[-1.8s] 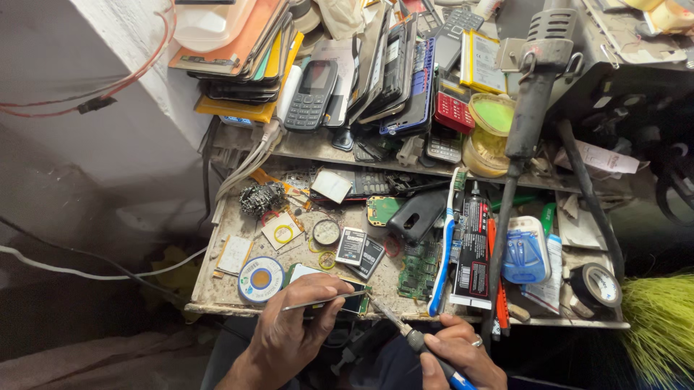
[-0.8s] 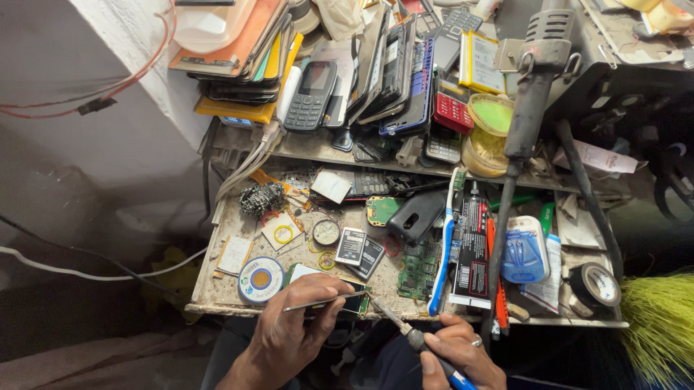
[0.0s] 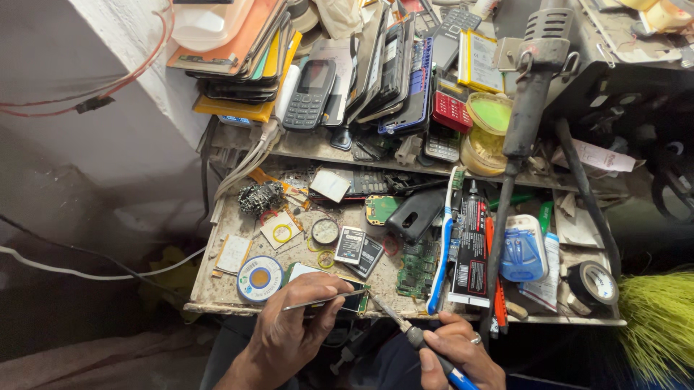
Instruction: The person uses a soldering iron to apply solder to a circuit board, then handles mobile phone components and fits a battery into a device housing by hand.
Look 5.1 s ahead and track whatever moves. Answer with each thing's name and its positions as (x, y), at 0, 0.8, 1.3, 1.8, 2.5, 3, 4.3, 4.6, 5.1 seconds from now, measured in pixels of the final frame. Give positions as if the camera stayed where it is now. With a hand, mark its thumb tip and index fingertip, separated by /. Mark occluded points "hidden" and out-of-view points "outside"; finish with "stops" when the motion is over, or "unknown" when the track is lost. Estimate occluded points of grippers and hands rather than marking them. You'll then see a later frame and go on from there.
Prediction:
blue-handled soldering iron: (418, 338) (419, 340) (418, 340) (417, 340) (417, 339) (417, 339) (428, 349) stops
right hand: (425, 344)/(430, 335) (427, 345)/(431, 336) (427, 345)/(430, 337) (427, 346)/(431, 337) (426, 346)/(430, 337) (425, 346)/(430, 336) (439, 353)/(446, 343) stops

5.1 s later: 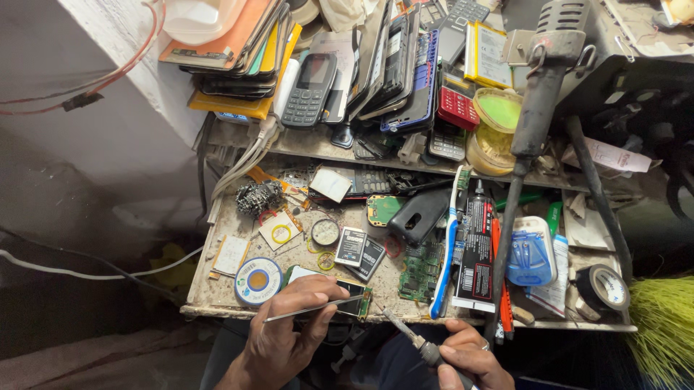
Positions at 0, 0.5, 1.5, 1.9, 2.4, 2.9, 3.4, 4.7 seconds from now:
blue-handled soldering iron: (430, 353) (429, 351) (421, 347) (420, 348) (421, 348) (422, 348) (426, 349) (534, 372)
left hand: (335, 309)/(320, 294) (336, 308)/(323, 294) (338, 312)/(322, 298) (341, 313)/(325, 300) (339, 312)/(324, 297) (339, 314)/(324, 298) (339, 313)/(324, 298) (323, 239)/(329, 237)
right hand: (443, 358)/(449, 348) (443, 358)/(447, 346) (432, 356)/(436, 342) (430, 356)/(434, 344) (432, 356)/(434, 343) (434, 358)/(437, 343) (439, 359)/(441, 344) (546, 379)/(534, 354)

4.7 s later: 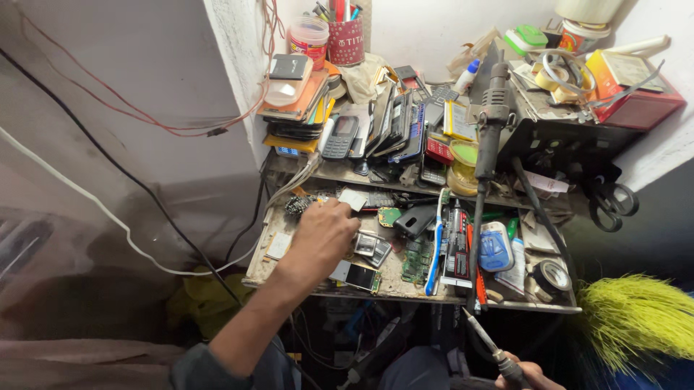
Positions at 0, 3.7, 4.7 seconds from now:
left hand: (345, 229)/(348, 229) (284, 215)/(288, 184) (329, 284)/(336, 260)
right hand: (520, 373)/(510, 354) (392, 364)/(403, 339) (383, 348)/(399, 323)

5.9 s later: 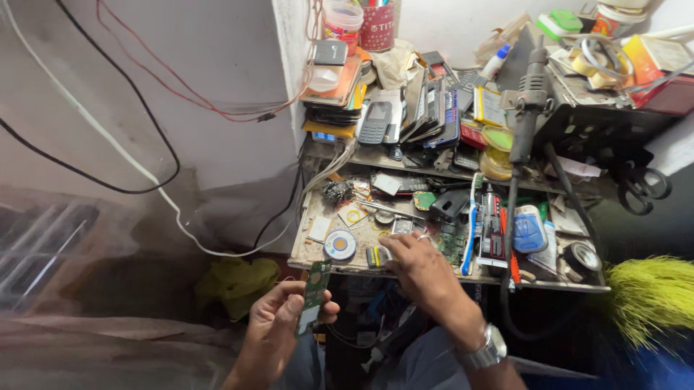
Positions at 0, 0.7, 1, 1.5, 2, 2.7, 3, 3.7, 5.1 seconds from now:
phone circuit board with screen: (313, 297) (338, 292) (343, 296) (350, 300) (354, 305) (351, 319) (349, 325) (350, 327) (381, 312)
yellow and white phone battery: (377, 256) (408, 275) (408, 285) (413, 319) (405, 320) (382, 323) (356, 328) (355, 330) (391, 317)
left hand: (298, 295)/(316, 289) (317, 288)/(337, 279) (327, 293)/(349, 286) (354, 318)/(348, 287) (351, 323)/(348, 293) (331, 307)/(364, 305) (331, 311)/(366, 310) (336, 313)/(363, 314) (383, 317)/(385, 301)
right hand: (390, 263)/(383, 239) (421, 271)/(404, 258) (424, 279)/(410, 274) (422, 311)/(416, 300) (404, 328)/(397, 299) (385, 334)/(378, 313) (363, 330)/(365, 307) (357, 334)/(357, 311) (370, 346)/(388, 295)

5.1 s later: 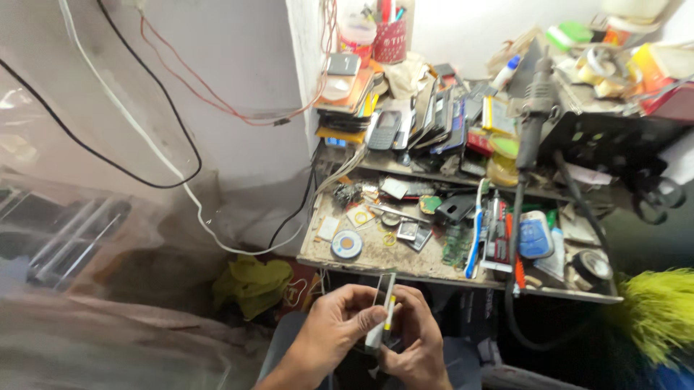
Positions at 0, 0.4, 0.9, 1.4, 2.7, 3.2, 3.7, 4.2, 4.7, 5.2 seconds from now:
phone circuit board with screen: (381, 310) (425, 309) (395, 279) (391, 271) (390, 268) (390, 268) (388, 268) (384, 259) stops
left hand: (381, 313)/(385, 299) (418, 325)/(423, 297) (398, 291)/(396, 263) (391, 282)/(390, 258) (389, 279)/(389, 255) (389, 279)/(389, 256) (388, 278)/(387, 255) (384, 271)/(382, 248) stops
right hand: (369, 342)/(388, 293) (398, 327)/(421, 288) (413, 293)/(405, 283) (403, 283)/(401, 278) (399, 278)/(398, 274) (400, 278)/(398, 275) (398, 278)/(397, 274) (400, 250)/(405, 238) (384, 252)/(396, 231) (402, 255)/(409, 239)

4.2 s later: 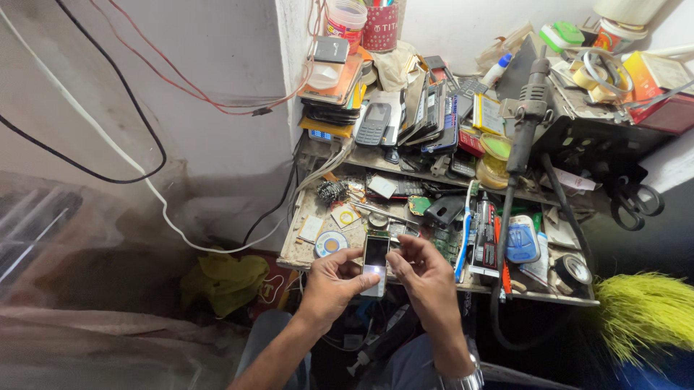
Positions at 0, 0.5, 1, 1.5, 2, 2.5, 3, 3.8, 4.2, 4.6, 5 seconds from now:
phone circuit board with screen: (375, 264) (375, 265) (374, 264) (374, 265) (375, 265) (374, 266) (374, 266) (372, 270) (371, 280) (364, 290) (332, 294)
left hand: (376, 278)/(373, 251) (375, 278)/(373, 252) (375, 279)/(373, 254) (374, 279)/(370, 253) (374, 279)/(371, 253) (374, 279)/(371, 253) (375, 279)/(371, 253) (372, 285)/(371, 256) (371, 295)/(371, 264) (364, 304)/(366, 271) (332, 308)/(335, 279)
right hand: (393, 256)/(398, 242) (376, 258)/(389, 234) (395, 261)/(403, 243) (405, 273)/(404, 266) (404, 274)/(405, 267) (403, 274)/(404, 268) (403, 274)/(404, 267) (403, 276)/(404, 269) (404, 278)/(404, 271) (404, 278)/(405, 271) (370, 232)/(366, 223)

